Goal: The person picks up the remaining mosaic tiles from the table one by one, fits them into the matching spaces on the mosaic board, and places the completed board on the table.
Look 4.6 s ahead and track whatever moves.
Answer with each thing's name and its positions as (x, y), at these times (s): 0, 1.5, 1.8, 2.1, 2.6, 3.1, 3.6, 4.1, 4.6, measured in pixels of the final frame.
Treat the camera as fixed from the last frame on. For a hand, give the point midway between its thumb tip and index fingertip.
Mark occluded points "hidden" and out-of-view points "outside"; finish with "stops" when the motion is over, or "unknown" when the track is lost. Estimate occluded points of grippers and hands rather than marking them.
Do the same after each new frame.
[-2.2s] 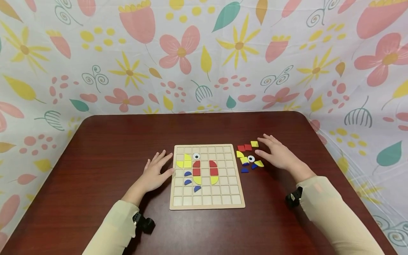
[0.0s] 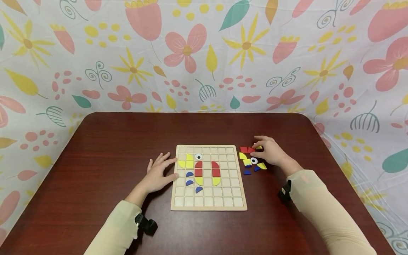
red square tile: (251, 149) (247, 150) (240, 151) (238, 153) (234, 156) (227, 157) (222, 160) (217, 161) (213, 162)
right hand: (259, 151) (253, 152) (247, 153) (245, 154) (240, 158) (233, 159) (228, 161) (222, 161) (218, 164)

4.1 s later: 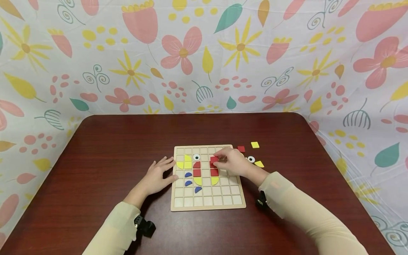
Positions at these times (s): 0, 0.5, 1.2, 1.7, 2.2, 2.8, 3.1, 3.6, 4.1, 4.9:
red square tile: (214, 160) (211, 161) (207, 164) stops
right hand: (220, 160) (216, 163) (212, 166) (211, 165) (216, 162) (221, 161) (227, 159) (235, 155) (243, 151) (250, 148)

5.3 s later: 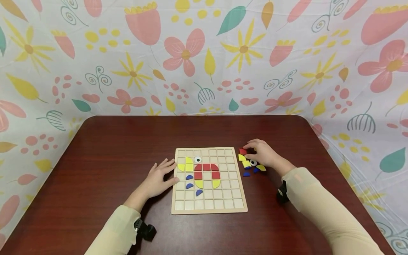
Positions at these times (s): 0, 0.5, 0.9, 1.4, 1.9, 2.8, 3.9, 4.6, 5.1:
red square tile: (243, 152) (243, 152) (243, 152) (243, 153) (238, 155) (228, 163) (219, 167) (213, 170) (209, 172)
right hand: (251, 152) (252, 153) (252, 154) (251, 155) (246, 157) (236, 165) (228, 168) (220, 172) (217, 173)

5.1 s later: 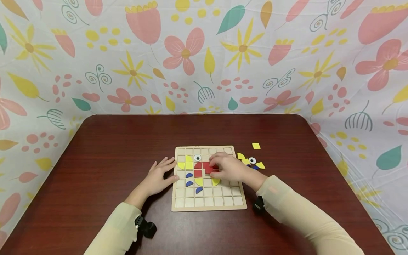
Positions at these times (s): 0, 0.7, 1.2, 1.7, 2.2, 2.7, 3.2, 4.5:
right hand: (216, 171) (215, 172) (215, 173) (215, 173) (219, 172) (225, 170) (236, 169) (253, 158)

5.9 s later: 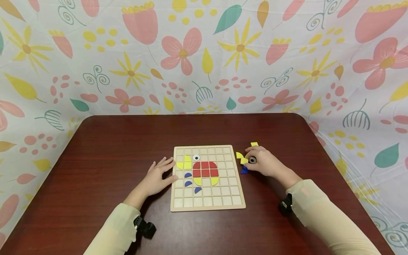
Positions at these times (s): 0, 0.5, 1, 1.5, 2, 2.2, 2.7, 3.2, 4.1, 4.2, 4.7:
yellow square tile: (244, 161) (238, 162) (230, 165) (223, 169) (218, 174) (215, 175) (211, 176) (208, 179) stops
right hand: (252, 163) (245, 164) (238, 166) (231, 171) (225, 175) (222, 177) (218, 178) (215, 181) (212, 182) (213, 182) (215, 179)

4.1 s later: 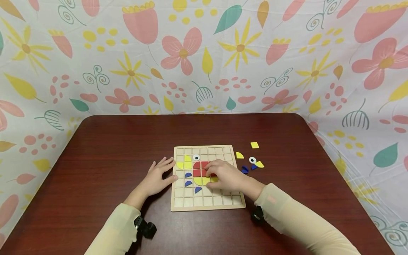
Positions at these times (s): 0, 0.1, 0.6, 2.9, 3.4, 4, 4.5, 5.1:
right hand: (213, 182) (213, 182) (215, 179) (244, 161) (246, 156) (247, 155) (246, 155) (252, 154)

